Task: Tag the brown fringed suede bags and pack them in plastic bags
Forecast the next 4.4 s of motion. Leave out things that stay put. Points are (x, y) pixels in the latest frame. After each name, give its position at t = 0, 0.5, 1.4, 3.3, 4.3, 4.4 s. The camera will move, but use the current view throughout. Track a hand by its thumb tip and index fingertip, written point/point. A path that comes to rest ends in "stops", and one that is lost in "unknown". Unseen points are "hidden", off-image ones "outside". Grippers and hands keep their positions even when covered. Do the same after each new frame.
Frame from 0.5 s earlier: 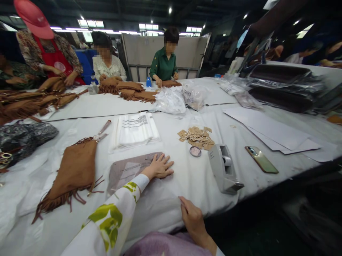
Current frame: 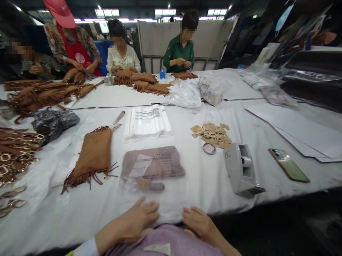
brown suede bag in clear plastic bag: (153, 173) (152, 174) (153, 174) (147, 183) (150, 179) (152, 178)
right hand: (192, 221)/(194, 220) (202, 216)/(195, 208) (198, 188)/(188, 187) unknown

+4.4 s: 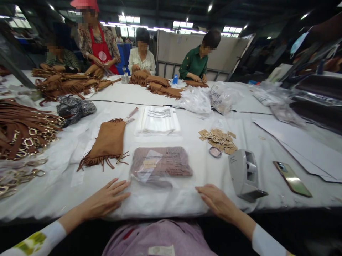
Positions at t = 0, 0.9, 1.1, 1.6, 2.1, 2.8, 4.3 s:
left hand: (117, 202)/(132, 195) (132, 161)/(133, 168) (134, 163)/(134, 167) (131, 168)/(129, 173) (142, 170)/(142, 163) (173, 192)/(179, 181) (173, 192)/(179, 179)
right hand: (202, 196)/(192, 187) (193, 164)/(193, 171) (191, 165)/(194, 173) (190, 166)/(197, 175) (191, 169)/(196, 178) (271, 184)/(265, 189) (192, 172)/(191, 175)

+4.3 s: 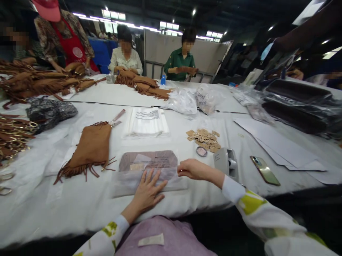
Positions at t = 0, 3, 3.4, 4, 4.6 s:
left hand: (162, 195)/(167, 181) (134, 186)/(132, 172) (134, 185)/(129, 171) stops
right hand: (179, 174)/(179, 177) (142, 173)/(144, 177) (134, 173)/(136, 173) (130, 168)/(134, 169) (133, 165)/(137, 168)

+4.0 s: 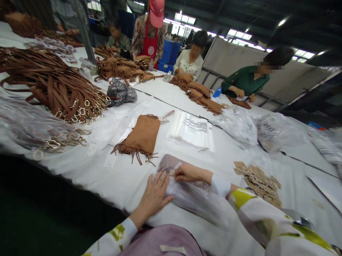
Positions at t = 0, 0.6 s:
right hand: (174, 177)/(178, 180) (184, 178)/(185, 182)

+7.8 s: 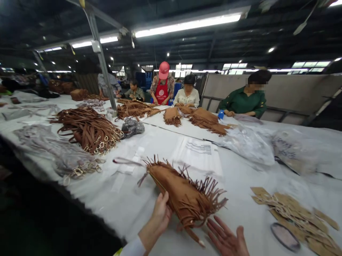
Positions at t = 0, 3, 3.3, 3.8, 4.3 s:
brown fringed suede bag: (182, 193) (198, 232) (201, 236) (202, 233) (201, 231)
left hand: (168, 191)/(169, 190) (156, 187)/(152, 186) (163, 214)/(155, 207) (162, 211)/(160, 218) (158, 218)/(156, 219)

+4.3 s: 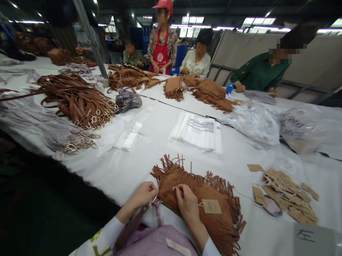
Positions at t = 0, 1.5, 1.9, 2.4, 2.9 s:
kraft paper hang tag with string: (212, 206) (193, 202) stops
right hand: (178, 187)/(177, 189) (158, 194)/(156, 197) (159, 195)/(156, 194) (160, 195)/(155, 185) (161, 194)/(157, 187)

